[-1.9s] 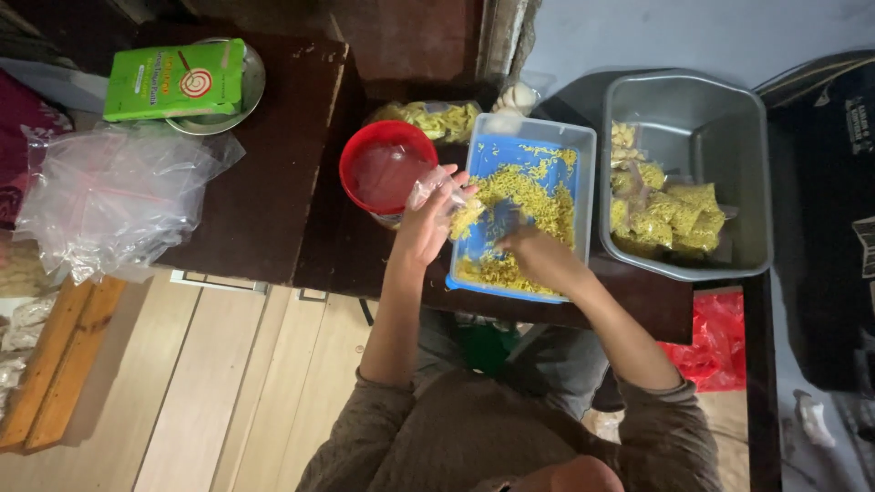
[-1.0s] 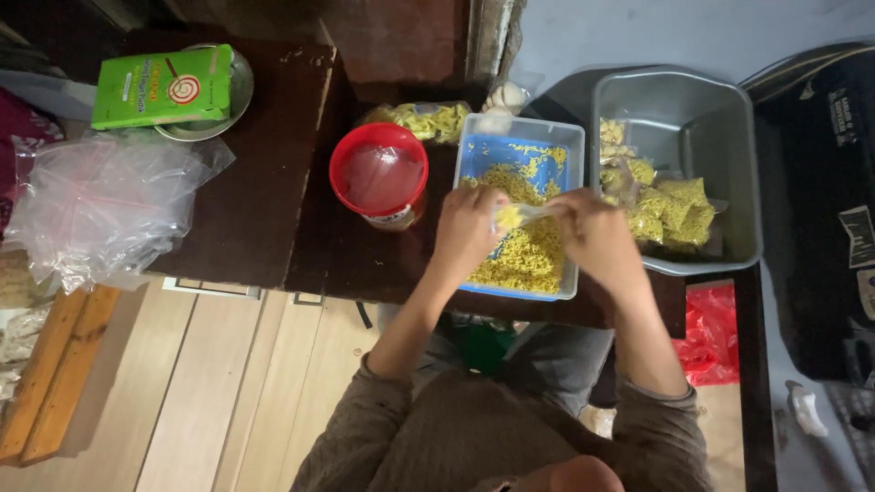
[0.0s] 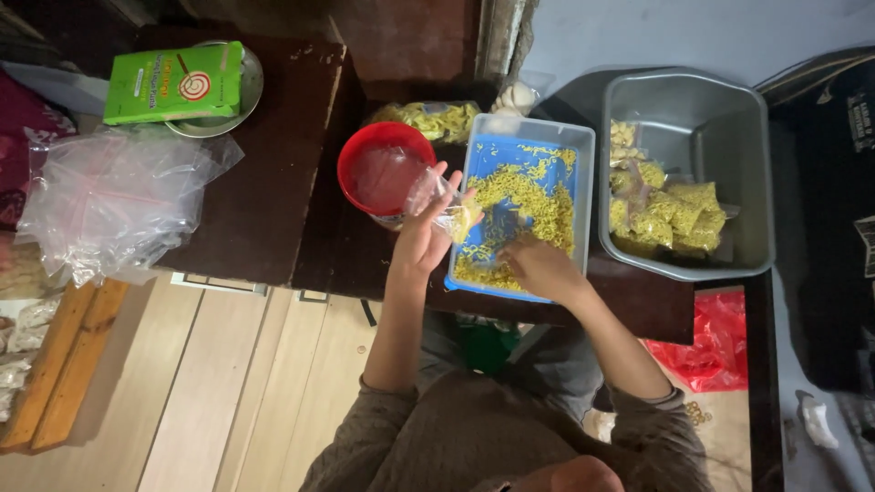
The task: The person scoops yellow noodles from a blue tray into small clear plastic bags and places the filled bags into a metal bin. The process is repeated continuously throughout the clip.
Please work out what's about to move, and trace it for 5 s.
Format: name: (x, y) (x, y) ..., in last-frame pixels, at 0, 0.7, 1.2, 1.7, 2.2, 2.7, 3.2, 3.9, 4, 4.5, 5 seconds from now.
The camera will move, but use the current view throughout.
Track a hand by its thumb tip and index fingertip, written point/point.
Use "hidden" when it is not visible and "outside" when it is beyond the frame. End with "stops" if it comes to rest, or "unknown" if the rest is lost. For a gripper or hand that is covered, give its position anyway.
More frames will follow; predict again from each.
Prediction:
small clear plastic bag of noodles: (447, 208) (505, 223) (502, 226) (453, 213) (449, 211) (505, 223) (504, 230) (450, 219) (446, 219) (505, 215) (492, 210)
clear plastic spoon: (488, 257) (559, 209) (536, 211) (488, 252) (498, 254) (564, 218) (533, 222) (488, 267) (489, 266) (556, 208) (520, 205)
left hand: (451, 194)/(444, 164) (525, 229)/(521, 215) (527, 233)/(516, 213) (475, 204)/(471, 187) (476, 210)/(464, 198) (527, 221)/(521, 211) (523, 232)/(516, 213) (471, 211)/(461, 193) (469, 213)/(457, 194) (516, 213)/(508, 198) (513, 212)/(505, 193)
right hand: (509, 262)/(503, 253) (605, 214)/(582, 210) (583, 219)/(562, 208) (518, 257)/(503, 252) (532, 250)/(515, 247) (611, 220)/(588, 216) (576, 233)/(555, 223) (507, 265)/(500, 262) (509, 258)/(504, 256) (597, 222)/(582, 214) (566, 222)/(545, 209)

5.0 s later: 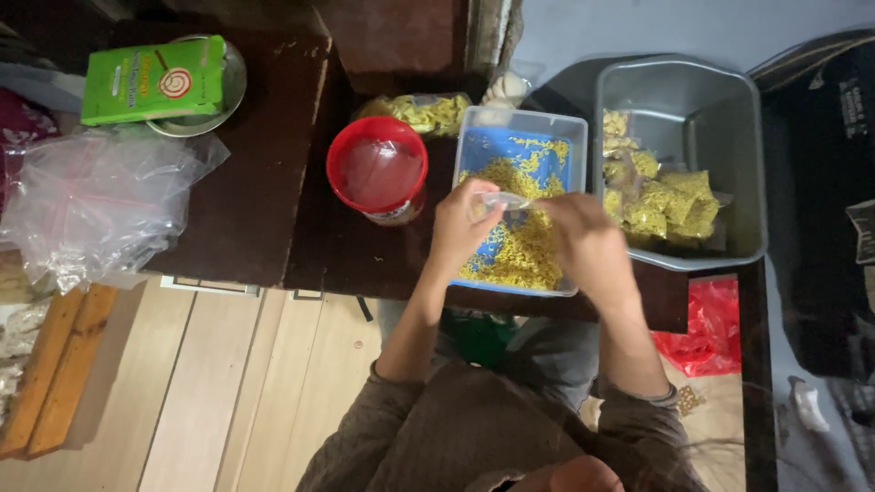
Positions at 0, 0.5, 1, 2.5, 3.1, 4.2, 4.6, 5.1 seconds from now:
small clear plastic bag of noodles: (484, 206) (441, 213) (449, 211) (458, 219) (439, 215) (491, 226) (501, 230) (480, 226)
clear plastic spoon: (513, 201) (484, 251) (489, 254) (500, 233) (499, 243) (547, 212) (516, 229) (535, 193)
left hand: (506, 207)/(497, 189) (443, 192)/(438, 176) (477, 208)/(462, 193) (487, 235)/(475, 187) (469, 221)/(462, 194) (516, 235)/(505, 220) (521, 240)/(510, 221) (506, 226)/(489, 192)
right hand: (559, 217)/(538, 204) (501, 269)/(489, 260) (513, 241)/(505, 240) (513, 258)/(498, 248) (528, 244)/(521, 243) (596, 215)/(569, 208) (556, 235)/(526, 226) (574, 201)/(558, 192)

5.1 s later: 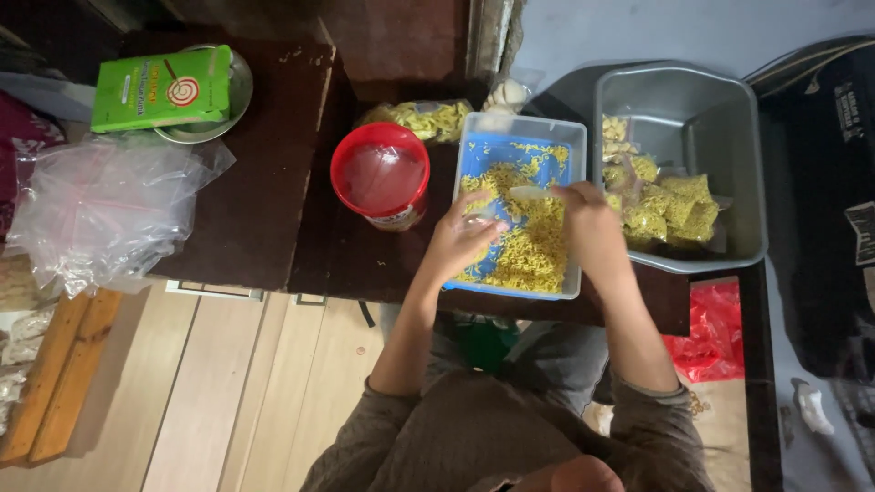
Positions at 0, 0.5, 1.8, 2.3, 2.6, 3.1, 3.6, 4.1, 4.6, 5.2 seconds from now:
small clear plastic bag of noodles: (479, 227) (438, 233) (500, 212) (470, 214) (455, 221) (462, 216) (455, 223) (413, 183) (433, 202) (458, 206)
clear plastic spoon: (532, 194) (483, 262) (516, 210) (515, 185) (503, 192) (518, 210) (514, 210) (511, 190) (495, 221) (499, 242)
left hand: (504, 227)/(487, 193) (459, 223)/(459, 215) (513, 213)/(498, 199) (498, 214)/(488, 198) (459, 203)/(459, 188) (490, 239)/(482, 184) (465, 214)/(467, 201) (446, 179)/(436, 161) (461, 199)/(456, 189) (486, 213)/(477, 199)
right hand: (571, 202)/(555, 193) (512, 262)/(491, 260) (533, 221)/(523, 212) (570, 211)/(542, 190) (545, 216)/(522, 197) (553, 229)/(536, 211) (547, 229)/(531, 215) (536, 207)/(533, 213) (517, 223)/(510, 225) (530, 225)/(515, 226)

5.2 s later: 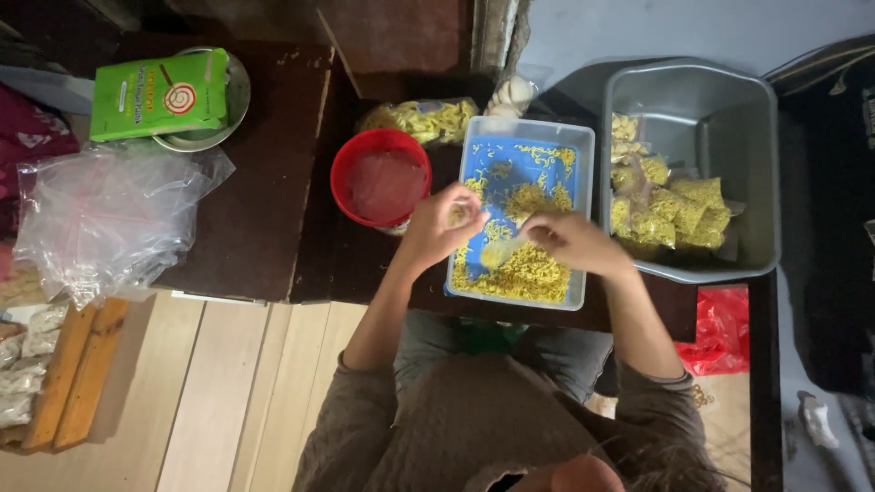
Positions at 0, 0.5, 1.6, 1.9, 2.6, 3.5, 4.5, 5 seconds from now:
small clear plastic bag of noodles: (461, 213) (513, 212) (436, 211) (474, 216) (498, 227) (440, 219) (425, 217) (462, 225)
clear plastic spoon: (503, 249) (527, 210) (492, 263) (534, 224) (514, 225) (522, 179) (493, 267) (526, 242)
left hand: (489, 221)/(480, 206) (527, 220)/(516, 202) (472, 210)/(464, 194) (501, 223)/(492, 210) (524, 237)/(507, 221) (458, 210)/(459, 195) (460, 215)/(452, 203) (494, 236)/(482, 221)
right hand: (535, 232)/(520, 232) (542, 209)/(534, 205) (520, 263)/(497, 258) (569, 222)/(547, 219) (536, 228)/(519, 227) (541, 215)/(527, 190) (515, 254)/(501, 257) (558, 229)/(537, 229)

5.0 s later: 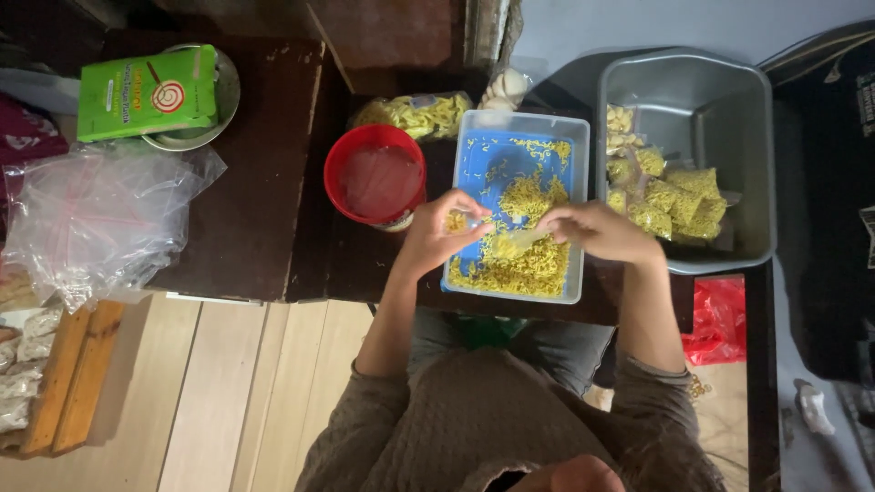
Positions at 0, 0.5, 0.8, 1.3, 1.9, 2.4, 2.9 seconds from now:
small clear plastic bag of noodles: (461, 221) (504, 224) (504, 224) (488, 222) (453, 218) (455, 225) (487, 239)
clear plastic spoon: (525, 238) (550, 206) (524, 217) (550, 190) (490, 273) (510, 250) (528, 213)
left hand: (494, 232)/(481, 217) (528, 237)/(516, 218) (528, 237)/(517, 215) (514, 235)/(515, 220) (470, 217)/(465, 187) (482, 234)/(478, 215) (508, 255)/(501, 247)
right hand: (558, 224)/(536, 225) (585, 204)/(569, 201) (552, 217)/(534, 215) (589, 205)/(576, 193) (510, 267)/(496, 268) (540, 241)/(522, 239) (563, 219)/(546, 216)

